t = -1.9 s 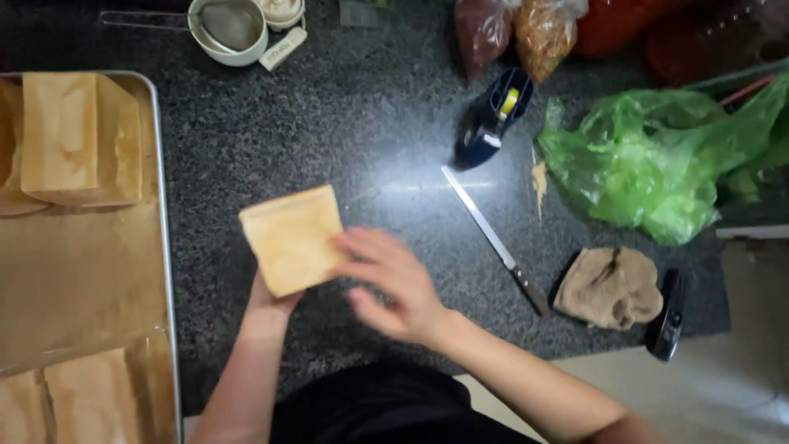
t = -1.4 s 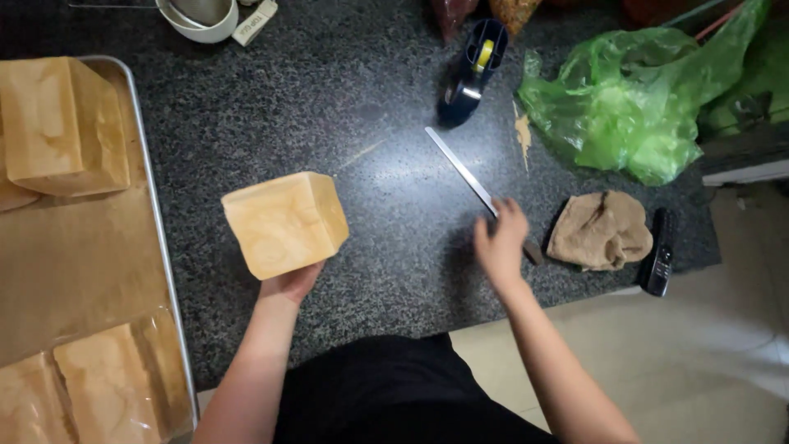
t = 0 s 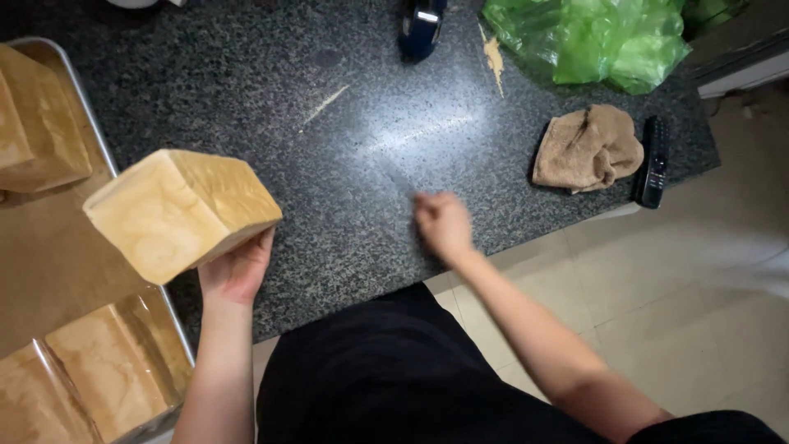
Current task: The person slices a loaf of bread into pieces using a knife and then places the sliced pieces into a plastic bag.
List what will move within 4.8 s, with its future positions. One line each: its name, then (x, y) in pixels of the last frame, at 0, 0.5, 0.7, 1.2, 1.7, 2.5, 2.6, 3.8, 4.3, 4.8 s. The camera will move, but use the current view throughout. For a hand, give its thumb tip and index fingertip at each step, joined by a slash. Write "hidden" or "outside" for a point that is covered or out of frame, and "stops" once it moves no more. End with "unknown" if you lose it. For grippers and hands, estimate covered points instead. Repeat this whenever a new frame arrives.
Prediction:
loaf of bread: (181, 213) (178, 215) (168, 220) (165, 225) (178, 222) (180, 212) (184, 212) (267, 195) (298, 195) (322, 176)
bread knife with wooden handle: (413, 197) (364, 174) (344, 164) (293, 139) (346, 148) (365, 149) (384, 156) (495, 121) (507, 116) (556, 204)
left hand: (197, 217)/(223, 191) (193, 215)/(217, 191) (179, 219)/(206, 189) (177, 215)/(201, 186) (186, 213)/(209, 185) (197, 201)/(224, 175) (202, 200)/(228, 176) (276, 189)/(308, 176) (308, 188)/(336, 178) (337, 170)/(370, 166)
right hand: (421, 208)/(416, 197) (378, 226)/(379, 222) (293, 254)/(288, 246) (280, 156)/(282, 150) (346, 160)/(351, 152) (360, 164)/(369, 162) (378, 172)/(387, 169) (499, 133)/(501, 125) (513, 128)/(513, 120) (559, 226)/(562, 220)

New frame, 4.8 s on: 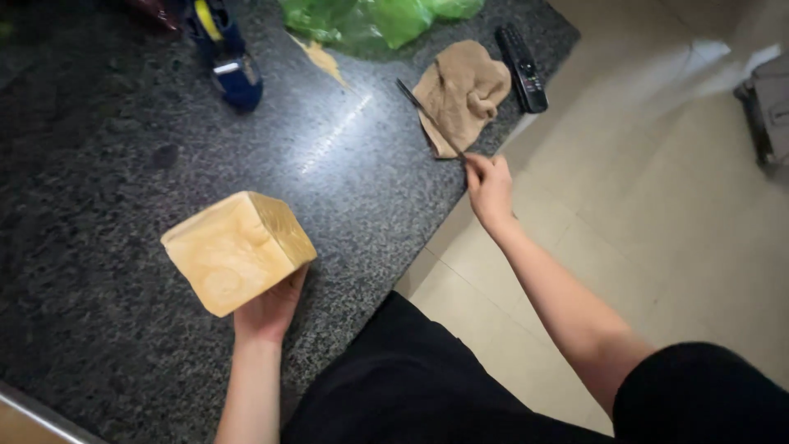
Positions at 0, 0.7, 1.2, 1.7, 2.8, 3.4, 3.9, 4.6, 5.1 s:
loaf of bread: (238, 252) (256, 227) (274, 216) (282, 204) (265, 222) stops
bread knife with wooden handle: (454, 148) (428, 216) (349, 154) stops
left hand: (231, 253)/(262, 227) (254, 237)/(278, 216) (256, 237)/(271, 215) (245, 228)/(263, 218) (408, 113)/(389, 62) (345, 120)/(346, 116) (355, 140)/(353, 134) (371, 133)/(365, 126) (379, 102)/(371, 84)
right hand: (469, 165)/(469, 158) (445, 236)/(442, 221) (318, 164)/(292, 179) (300, 145)/(264, 179) (366, 92)/(314, 132) outside outside outside outside

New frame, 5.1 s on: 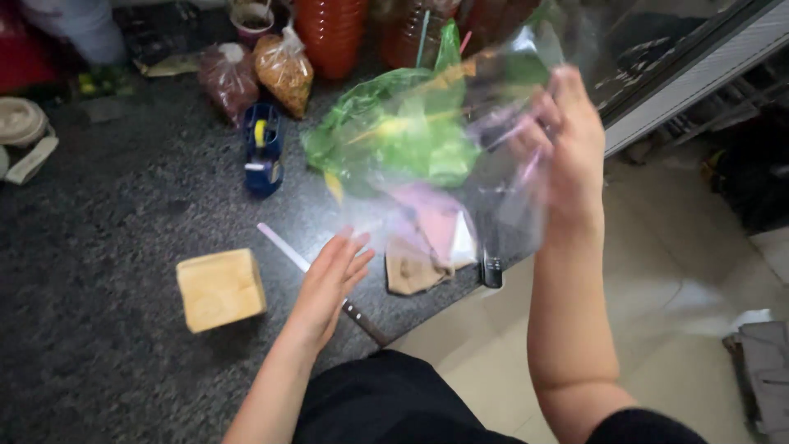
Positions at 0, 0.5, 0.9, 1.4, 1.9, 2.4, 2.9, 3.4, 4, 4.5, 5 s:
clear plastic bag: (450, 166) (396, 292) (372, 298) (345, 350) (284, 303) (252, 340) (239, 344) outside (245, 175) (268, 230) (261, 273)
left hand: (345, 247)/(351, 229) (323, 287)/(329, 266) (301, 266)/(305, 265) (327, 293)/(334, 284) (286, 308)/(263, 290) (216, 337)/(229, 317) (181, 355)/(196, 331) outside (224, 226)/(231, 216) (232, 274)/(241, 264) (234, 322)/(243, 318)
right hand: (567, 76)/(553, 87) (527, 235)/(513, 247) (465, 243)/(453, 244) (327, 315)/(306, 250) (294, 301)/(302, 286) (305, 346)/(288, 315) (289, 345)/(291, 327) (476, 277)/(439, 270) (328, 211)/(319, 209) (332, 263)/(320, 259) (321, 276)/(310, 268)

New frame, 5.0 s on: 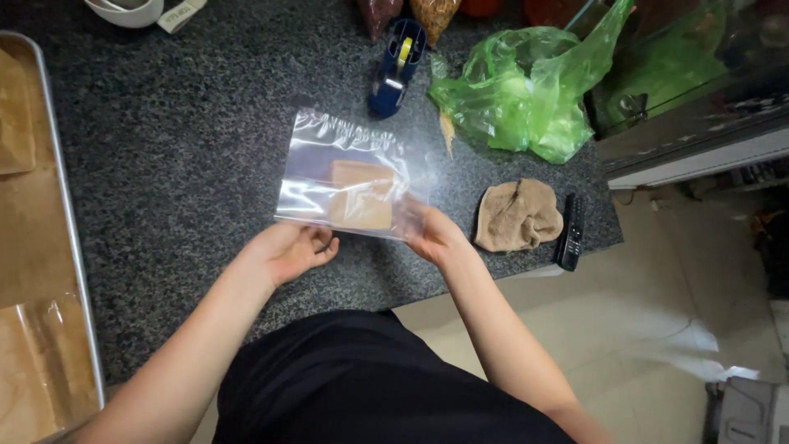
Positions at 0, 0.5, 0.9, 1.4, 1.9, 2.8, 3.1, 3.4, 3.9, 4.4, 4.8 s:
clear plastic bag: (350, 175) (358, 189) (359, 184) (375, 188) (371, 244) (364, 149) (365, 155) (364, 156) (374, 155) (365, 187) (366, 189)
left hand: (316, 213)/(323, 213) (328, 212)/(331, 201) (322, 216)/(328, 212) (269, 157)/(307, 156) (387, 113)/(386, 108) (321, 170)/(333, 178) (329, 188)/(338, 190) (326, 187)/(335, 192) (311, 189)/(310, 193) (313, 194)/(308, 197) (320, 186)/(323, 166)
right hand: (404, 198)/(393, 188) (398, 207)/(384, 196) (398, 207)/(391, 189) (402, 195)/(389, 190) (391, 203)/(382, 191) (384, 200)/(382, 189) (382, 203)/(380, 193) (380, 204)/(378, 194) (378, 202)/(375, 197) (373, 208)/(383, 200) (402, 193)/(382, 183)

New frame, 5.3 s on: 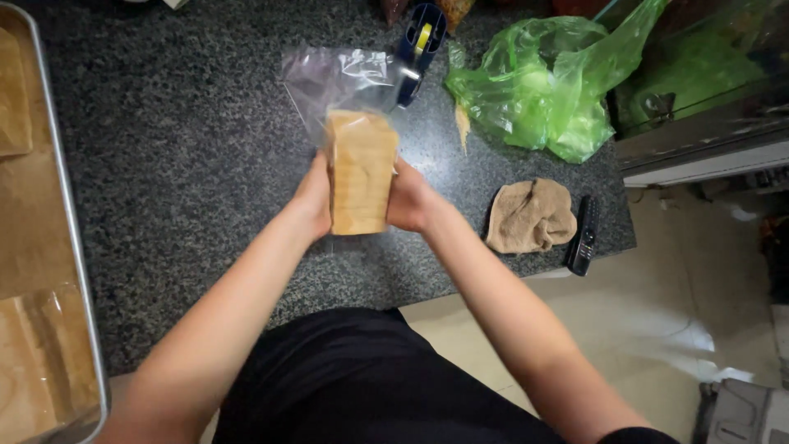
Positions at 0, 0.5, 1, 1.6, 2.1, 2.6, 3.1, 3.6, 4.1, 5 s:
loaf of bread: (361, 173) (359, 166) (352, 171) (331, 209) (346, 203) (354, 207) stops
clear plastic bag: (353, 138) (352, 157) (359, 168) (340, 186) (337, 186) (359, 201) (355, 205) (358, 206) (355, 191) (357, 186)
left hand: (327, 142)/(367, 153) (351, 254)/(324, 200) (308, 153)/(307, 175) (349, 149)/(328, 160) (367, 249)/(363, 246) (275, 195)/(290, 198) (311, 263)/(306, 171) (308, 232)/(308, 217) (364, 238)/(294, 174) (339, 212)/(311, 183)
right hand: (386, 152)/(355, 163) (370, 240)/(380, 202) (417, 146)/(420, 163) (392, 182)/(412, 188) (322, 152)/(332, 143) (426, 188)/(441, 169) (419, 253)/(409, 205) (412, 243)/(418, 225) (391, 228)/(417, 208) (374, 209)/(391, 179)

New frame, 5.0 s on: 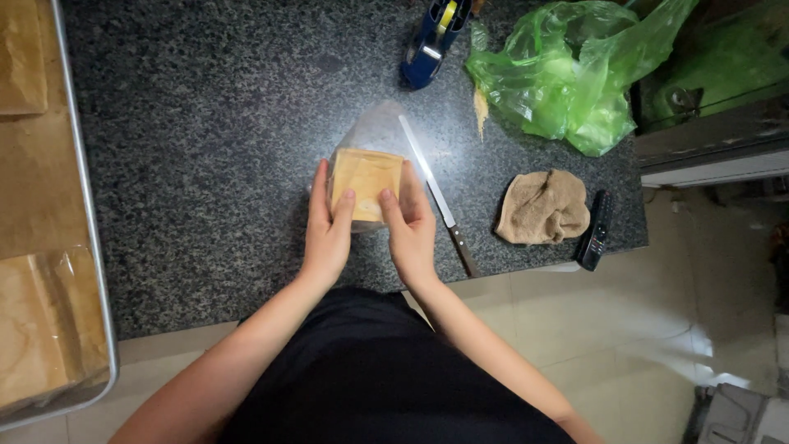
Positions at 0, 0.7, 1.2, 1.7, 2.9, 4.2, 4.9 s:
left hand: (349, 195)/(322, 163) (351, 192)/(332, 159) (352, 191)/(331, 157) (352, 192)/(329, 159) (385, 215)/(344, 173) (396, 40)/(411, 37) (340, 205)/(318, 165)

